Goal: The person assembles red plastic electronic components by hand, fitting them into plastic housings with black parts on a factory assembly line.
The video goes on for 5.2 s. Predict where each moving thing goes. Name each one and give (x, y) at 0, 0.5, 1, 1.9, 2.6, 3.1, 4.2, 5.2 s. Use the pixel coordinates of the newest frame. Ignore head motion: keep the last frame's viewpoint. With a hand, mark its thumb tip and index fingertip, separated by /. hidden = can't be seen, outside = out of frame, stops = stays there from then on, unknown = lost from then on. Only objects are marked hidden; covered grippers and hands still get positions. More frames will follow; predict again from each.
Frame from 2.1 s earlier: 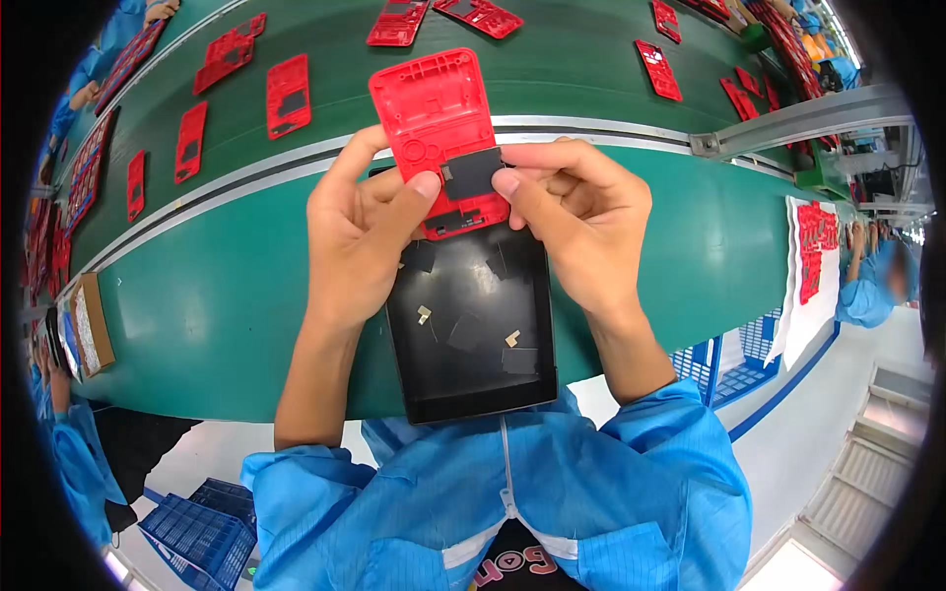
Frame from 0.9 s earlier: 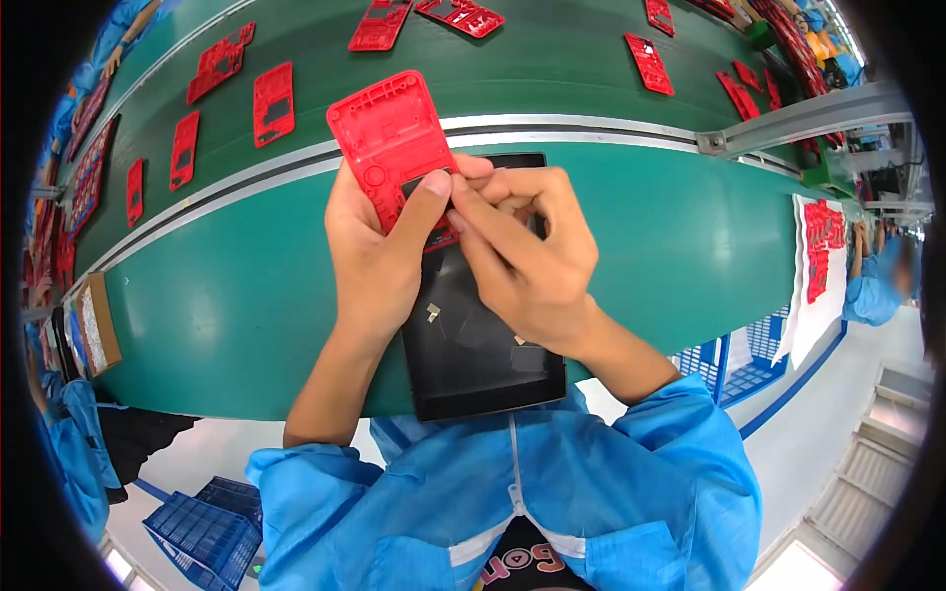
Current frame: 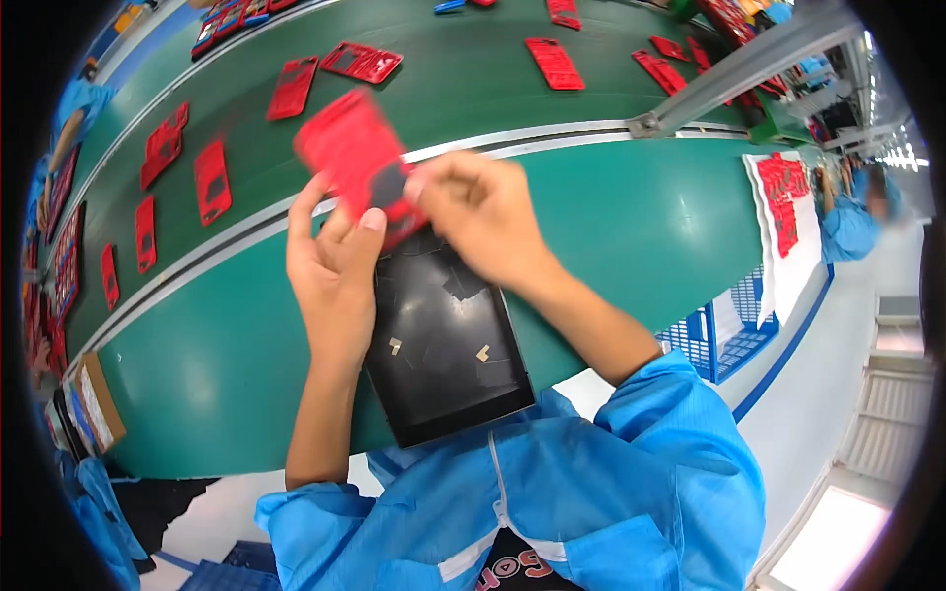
red plastic housing: (361, 165) (313, 95) stops
red plastic housing: (554, 64) (549, 55) (503, 65) (533, 63) (383, 173) (346, 154) (354, 166) (363, 166)
flat black part: (389, 183) (437, 99) (437, 99) (437, 99) hidden hidden hidden hidden
flat black part: hidden hidden hidden hidden hidden hidden (429, 165) (387, 183)
left hand: (368, 211)/(343, 177) (352, 202)/(349, 180) (356, 202)/(362, 187) (366, 193)/(376, 181) (318, 174)/(346, 170) (311, 189)/(318, 156) (320, 189)/(342, 151) (353, 197)/(344, 167)
right hand: (414, 193)/(412, 192) (536, 61)/(563, 55) (691, 497)/(661, 482) (522, 73)/(567, 42) (451, 186)/(439, 144) (394, 273)/(383, 260) (425, 166)/(416, 140) (408, 180)/(403, 165)

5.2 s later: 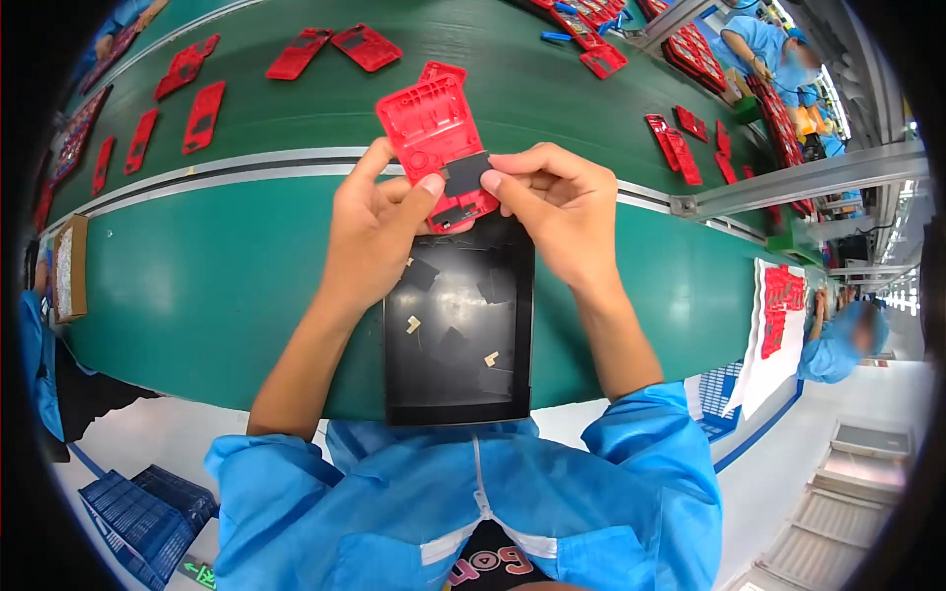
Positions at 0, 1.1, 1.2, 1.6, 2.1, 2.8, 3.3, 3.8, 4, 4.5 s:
red plastic housing: (438, 152) (464, 146) (464, 148) (461, 152) (464, 150) (446, 145) (401, 153) (415, 157) (419, 156) (550, 126)
flat black part: (467, 174) (503, 166) (501, 169) (502, 170) (506, 172) (474, 169) (416, 187) (433, 195) (437, 196) (547, 135)
left hand: (436, 175)/(434, 145) (435, 187)/(424, 136) (436, 190)/(424, 137) (436, 189)/(419, 133) (439, 189)/(429, 135) (429, 177)/(431, 142) (438, 181)/(429, 161) (438, 188)/(437, 164) (442, 192)/(444, 175) (422, 174)/(422, 156)
right hand: (487, 179)/(487, 165) (489, 182)/(490, 165) (489, 186)/(490, 168) (488, 186)/(490, 170) (491, 184)/(495, 167) (491, 191)/(491, 171) (456, 211)/(464, 202) (449, 216)/(450, 216) (451, 213)/(454, 217) (552, 133)/(549, 138)

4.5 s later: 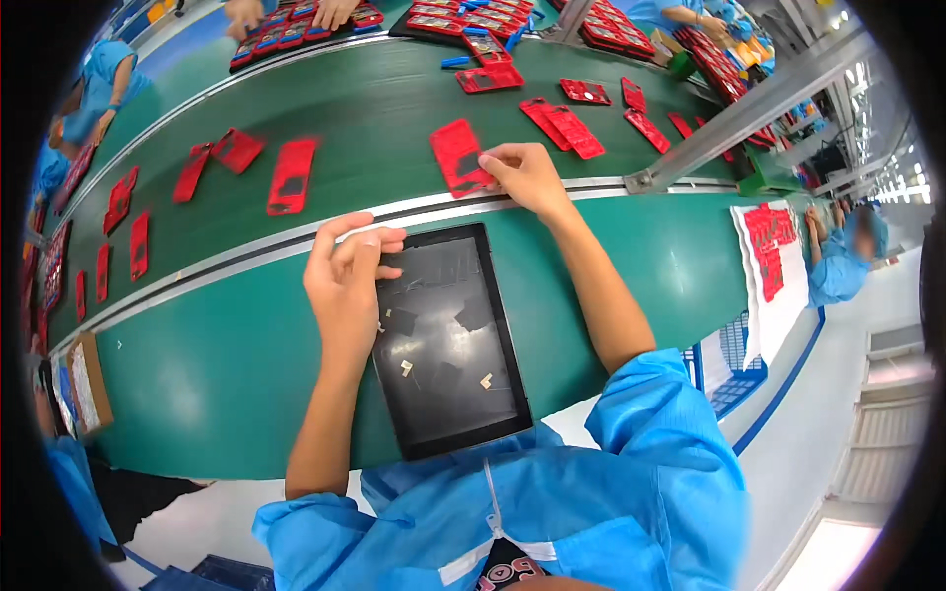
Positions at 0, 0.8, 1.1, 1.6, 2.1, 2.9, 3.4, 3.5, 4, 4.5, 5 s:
red plastic housing: (463, 158) (406, 180) stops
red plastic housing: (576, 133) (562, 127) (460, 176) (355, 218) (349, 219) (365, 218) (348, 220) (350, 219) (357, 219) (351, 220) (358, 209)
flat black part: (469, 164) (441, 172) stops
flat black part: hidden hidden hidden hidden (409, 245) (408, 219) (397, 232) (399, 232) (401, 241) (419, 250) (441, 208)
left hand: (369, 234)/(367, 217) (385, 237)/(393, 234) (381, 227)/(389, 221) (335, 215)/(342, 205) (352, 223)/(345, 208) (346, 225)/(363, 211) (373, 238)/(350, 211) (372, 239)/(353, 212) (366, 237)/(357, 212) (384, 243)/(347, 215) (348, 233)/(354, 211)
right hand: (484, 156)/(484, 162) (548, 144)/(575, 113) (477, 210)/(462, 122) (425, 276)/(427, 262) (423, 242)/(424, 240) (427, 225)/(426, 215) (425, 236)/(419, 216) (419, 242)/(416, 228) (429, 246)/(418, 235) (422, 258)/(408, 222) (433, 218)/(432, 188)

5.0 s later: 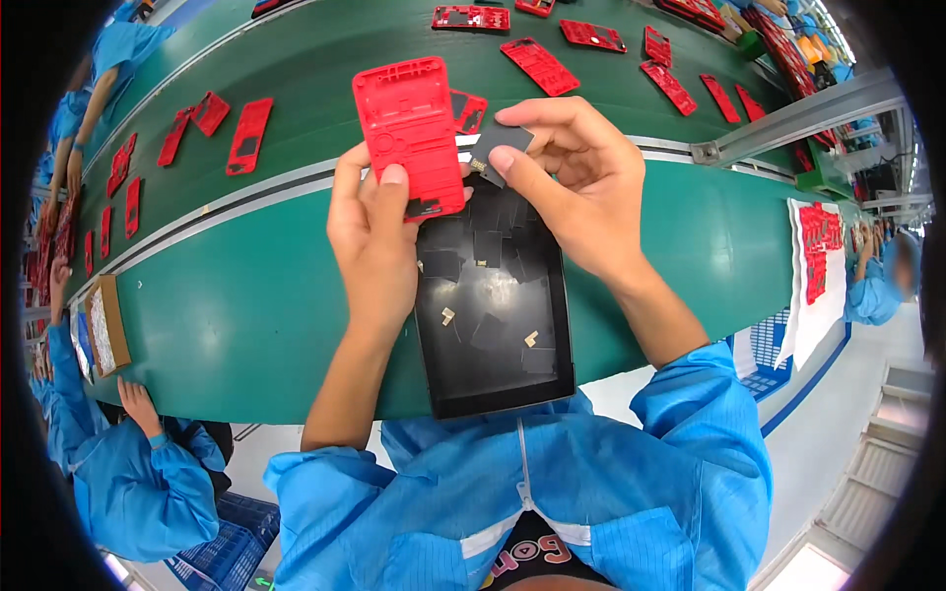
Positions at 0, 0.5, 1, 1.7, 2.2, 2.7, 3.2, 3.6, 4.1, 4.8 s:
red plastic housing: (409, 139) (424, 139) (434, 142) (401, 158) (386, 171) (415, 159) (563, 102) stops
red plastic housing: (668, 87) (668, 87) (668, 87) (668, 87) (668, 87) (668, 87) (627, 72) (634, 86) (598, 60) (412, 178)
flat black part: (500, 149) (484, 154) (471, 162) (433, 183) (422, 197) (446, 174) (576, 106) stops
left hand: (396, 164)/(405, 141) (420, 172)/(411, 145) (437, 180)/(420, 150) (430, 178)/(419, 146) (426, 187)/(421, 169) (420, 174)/(415, 143) (408, 167)/(411, 146) (411, 167)/(421, 153) (428, 164)/(454, 165) (397, 164)/(433, 145)
right hand: (500, 156)/(502, 122) (510, 153)/(502, 116) (494, 157)/(494, 137) (465, 200)/(455, 166) (444, 203)/(454, 214) (459, 170)/(462, 177) (617, 91)/(629, 86) (619, 96)/(635, 84) (587, 106)/(607, 66) (498, 259)/(497, 234)

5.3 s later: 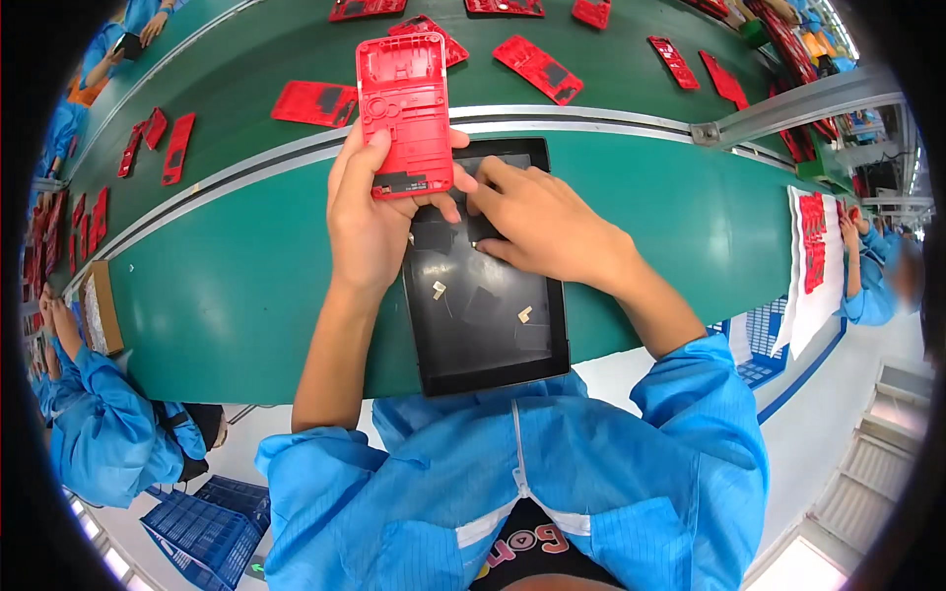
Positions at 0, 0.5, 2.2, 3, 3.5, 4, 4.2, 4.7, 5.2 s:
red plastic housing: (405, 115) (380, 92) (389, 104) (79, 314) (117, 404) (583, 33) (583, 53) (510, 75) (510, 75)
red plastic housing: (673, 62) (673, 62) (673, 62) (673, 62) (673, 62) (673, 62) (673, 62) (673, 62) (564, 37)
flat black part: hidden (500, 122) (419, 143) (151, 292) (116, 497) (580, 46) (589, 68) (518, 87) (518, 87)
left hand: (381, 129)/(426, 105) (386, 122)/(402, 100) (424, 139)/(422, 112) (446, 136)/(445, 113) (461, 142)/(449, 109) (381, 117)/(382, 132) (369, 121)/(380, 135) (381, 115)/(395, 131) (409, 112)/(426, 134)
right hand: (491, 243)/(486, 209) (530, 138)/(507, 115) (458, 163)/(451, 139) (471, 150)/(464, 147) (499, 138)/(498, 141) (636, 68)/(629, 74) (635, 73)/(625, 82) (587, 78)/(594, 83) (594, 68)/(626, 34)

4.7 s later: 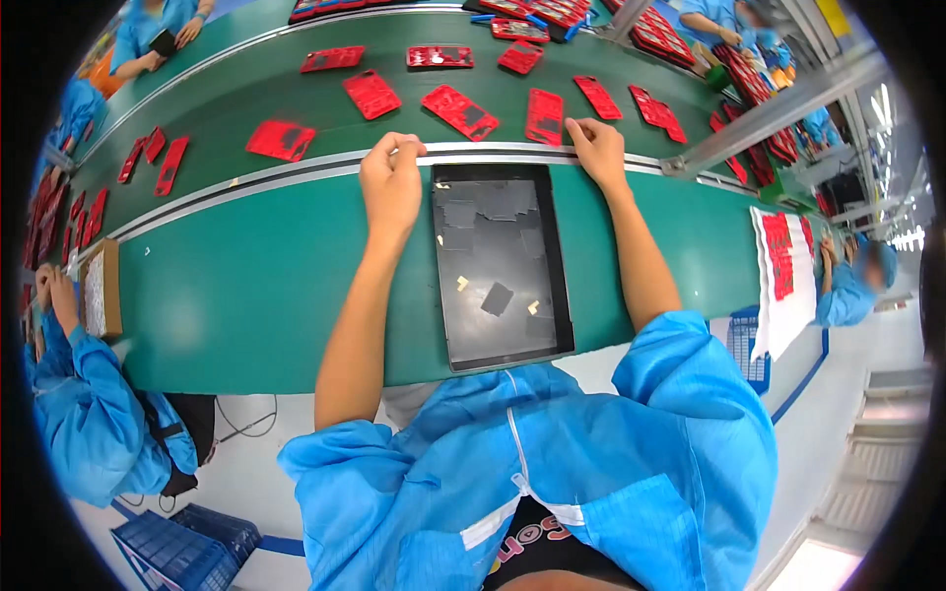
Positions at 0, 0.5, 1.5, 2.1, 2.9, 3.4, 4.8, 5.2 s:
red plastic housing: (597, 98) (564, 80) (430, 127) (464, 135) (471, 138) (443, 149) (544, 99) (544, 99)
red plastic housing: (647, 106) (647, 106) (647, 106) (647, 106) (647, 106) (647, 106) (591, 89) (488, 155)
flat black part: hidden hidden (501, 181) (502, 163) (492, 156) (467, 163) (548, 109) (548, 109)
left hand: (411, 137)/(421, 153) (442, 133)/(450, 154) (421, 132)/(427, 125) (451, 146)/(456, 137) (467, 158)/(458, 139) (473, 156)/(467, 139) (457, 141)/(462, 142) (465, 149)/(473, 151)
right hand: (571, 120)/(577, 125) (577, 110)/(604, 82) (517, 177)/(513, 178) (522, 159)/(520, 154) (510, 163)/(512, 151) (492, 178)/(493, 159) (594, 103)/(601, 102) (532, 164)/(530, 140)

